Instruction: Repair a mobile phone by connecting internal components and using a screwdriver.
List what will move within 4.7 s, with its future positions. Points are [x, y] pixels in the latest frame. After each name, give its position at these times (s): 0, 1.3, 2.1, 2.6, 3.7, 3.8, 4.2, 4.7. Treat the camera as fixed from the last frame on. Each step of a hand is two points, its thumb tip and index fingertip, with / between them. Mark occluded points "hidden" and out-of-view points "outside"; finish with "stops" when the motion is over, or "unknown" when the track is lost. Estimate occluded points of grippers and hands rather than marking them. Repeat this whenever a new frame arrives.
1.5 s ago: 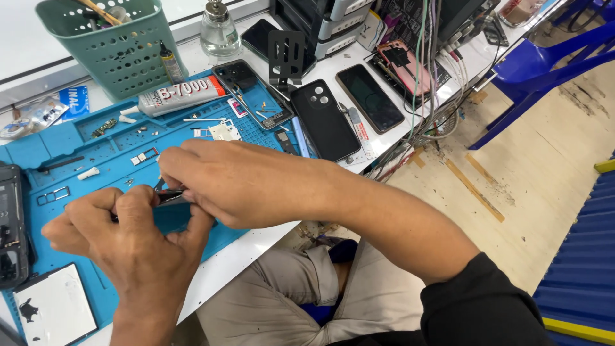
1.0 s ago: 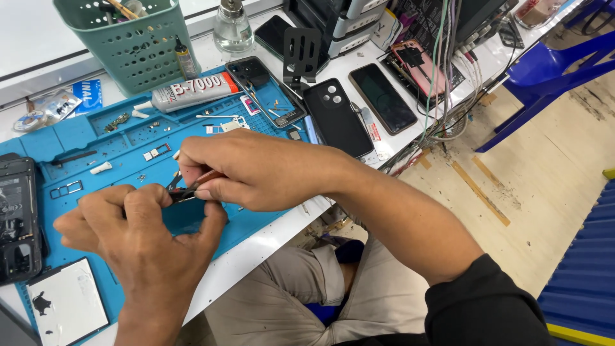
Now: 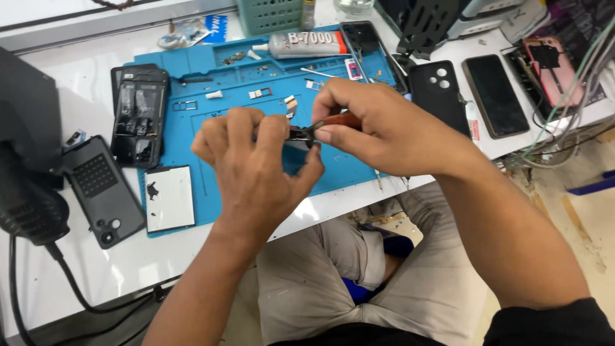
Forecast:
opened phone chassis with flex cable: [296, 142] [287, 147] [297, 139] [298, 142] [275, 166] [275, 166] [272, 182] [271, 189]
orange-handled pry blade: [336, 121] [336, 132] [333, 137] [337, 138] [330, 185] [330, 184] [336, 186] [314, 197]
left hand: [316, 142]/[283, 135] [289, 170]/[291, 134] [324, 127]/[291, 130] [316, 127]/[292, 140] [268, 172]/[281, 180] [268, 169]/[281, 178] [270, 205]/[282, 212] [261, 231]/[279, 235]
right hand: [319, 133]/[324, 131] [320, 140]/[323, 138] [326, 140]/[324, 138] [318, 143]/[320, 143] [326, 188]/[326, 182] [326, 188]/[326, 181] [330, 192]/[332, 181] [298, 216]/[296, 200]

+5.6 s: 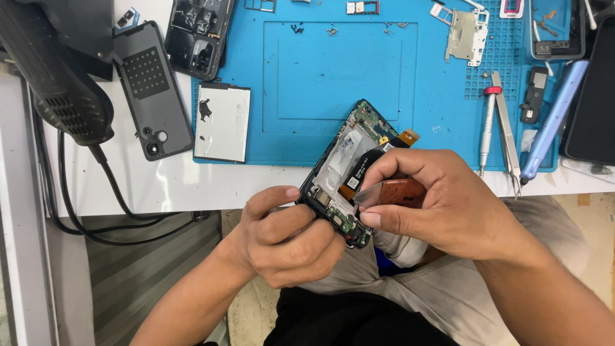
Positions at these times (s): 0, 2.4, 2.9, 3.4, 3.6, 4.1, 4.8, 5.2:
opened phone chassis with flex cable: [351, 168] hidden hidden [388, 101] [440, 88] [441, 77] [422, 112] [441, 187]
orange-handled pry blade: [392, 193] [464, 177] [553, 129] [544, 150] [565, 147] [475, 132] hidden hidden
right hand: [364, 218]/[364, 196] [430, 198]/[404, 159] [538, 129]/[520, 113] [536, 147]/[514, 135] [552, 148]/[546, 133] [475, 129]/[494, 90] [412, 182]/[446, 59] [396, 244]/[469, 118]

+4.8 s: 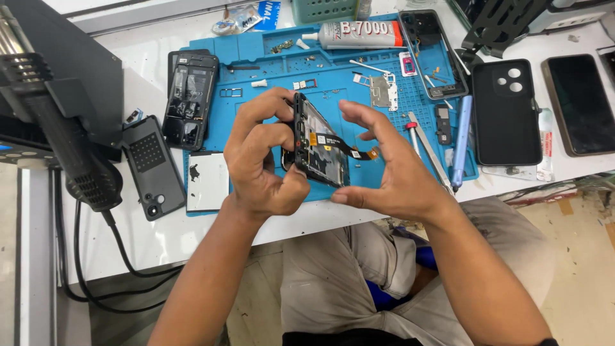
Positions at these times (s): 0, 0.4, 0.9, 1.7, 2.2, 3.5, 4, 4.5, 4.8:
opened phone chassis with flex cable: [318, 142] [340, 186] [349, 201] [356, 209] [352, 205] [328, 189] [320, 143] [316, 104] [315, 110]
left hand: [296, 161]/[288, 149] [289, 182]/[290, 172] [301, 203]/[307, 185] [314, 199]/[313, 195] [297, 201]/[322, 169] [281, 157]/[287, 129] [303, 149]/[342, 128] [287, 87]/[343, 81] [294, 92]/[345, 86]
right hand: [336, 193]/[342, 110] [332, 239]/[359, 143] [342, 250]/[372, 156] [341, 257]/[389, 165] [332, 256]/[387, 161] [384, 192]/[378, 178] [328, 202]/[340, 162] [412, 164]/[420, 149] [420, 155]/[423, 124]

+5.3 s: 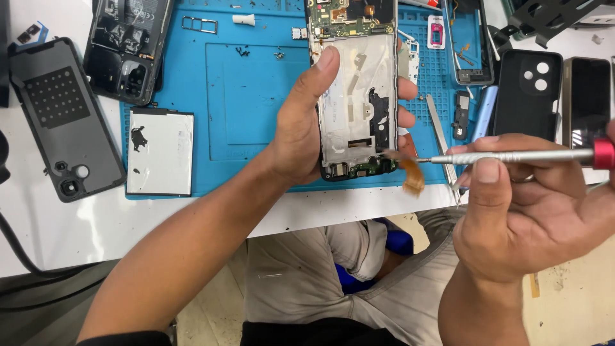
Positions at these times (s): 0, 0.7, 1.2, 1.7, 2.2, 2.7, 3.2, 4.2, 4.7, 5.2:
opened phone chassis with flex cable: [354, 85] [350, 82] [349, 85] [339, 93] [339, 93] [341, 92] [340, 88] [338, 85] [335, 81] [334, 82]
silver screwdriver with red cap: [514, 157] [498, 158] [486, 160] [458, 149] [456, 137] [456, 135] [455, 139] [479, 140] [467, 156] [468, 157]
left hand: [332, 53]/[402, 65] [334, 54]/[397, 58] [337, 57]/[399, 83] [326, 53]/[381, 83] [326, 57]/[384, 83] [325, 57]/[375, 76] [321, 54]/[376, 64] [323, 56]/[373, 63] [321, 56]/[369, 57] [323, 58]/[370, 59]
right hand: [495, 150]/[611, 130] [482, 153]/[589, 129] [469, 157]/[566, 139] [438, 151]/[512, 118] [454, 136]/[518, 100] [444, 139]/[516, 97] [445, 147]/[526, 103] [482, 143]/[557, 122] [477, 157]/[542, 150] [476, 156]/[541, 151]

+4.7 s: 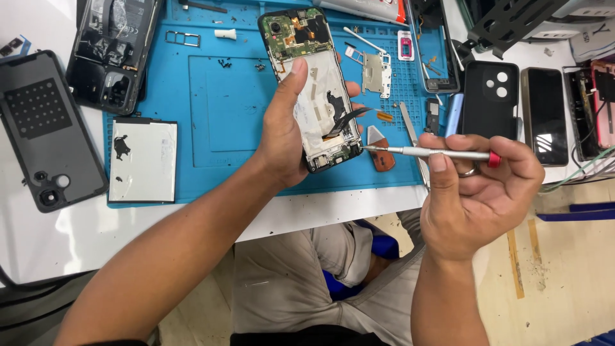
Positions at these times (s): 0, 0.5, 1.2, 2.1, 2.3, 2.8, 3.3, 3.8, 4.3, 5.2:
opened phone chassis with flex cable: [312, 88] [311, 89] [295, 80] [304, 85] [312, 89] [316, 96] [322, 103] [332, 112] [333, 109] [320, 106]
silver screwdriver with red cap: [432, 153] [434, 153] [408, 142] [394, 146] [383, 125] stops
left hand: [298, 65]/[343, 67] [299, 66]/[344, 68] [289, 61]/[323, 51] [294, 65]/[335, 55] [303, 67]/[348, 71] [313, 72]/[351, 86] [325, 77]/[349, 100] [343, 94]/[355, 98] [346, 95]/[349, 110] [339, 89]/[341, 104]
right hand: [441, 153]/[496, 145] [440, 153]/[495, 146] [414, 149]/[428, 168] [387, 158]/[388, 143] [351, 175]/[351, 158] [340, 173]/[335, 158] [344, 178]/[340, 170] [352, 186]/[347, 181] [354, 178]/[355, 182] [340, 176]/[344, 172]

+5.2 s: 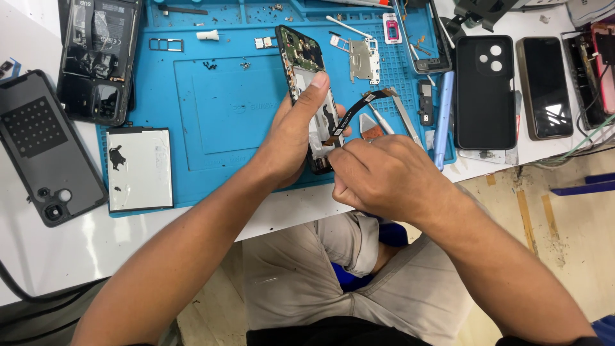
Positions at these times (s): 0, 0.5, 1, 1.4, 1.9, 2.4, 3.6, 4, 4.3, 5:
opened phone chassis with flex cable: [309, 98] [302, 99] [294, 96] [286, 99] [301, 94] [310, 93] [315, 92] [320, 87] [324, 91] [361, 95]
left hand: [326, 79]/[331, 94] [314, 71]/[331, 98] [298, 66]/[330, 95] [289, 69]/[324, 95] [293, 59]/[335, 85] [302, 70]/[355, 91] [277, 71]/[347, 81] [288, 75]/[339, 64] [293, 79]/[342, 67] [364, 131]/[371, 86]
right hand: [335, 167]/[339, 163] [341, 163]/[339, 157] [344, 150]/[338, 148] [344, 140]/[338, 142] [354, 156]/[346, 148] [349, 177]/[345, 150] [322, 190]/[355, 127] [321, 170]/[350, 102] [328, 172]/[355, 116] [365, 172]/[379, 127]

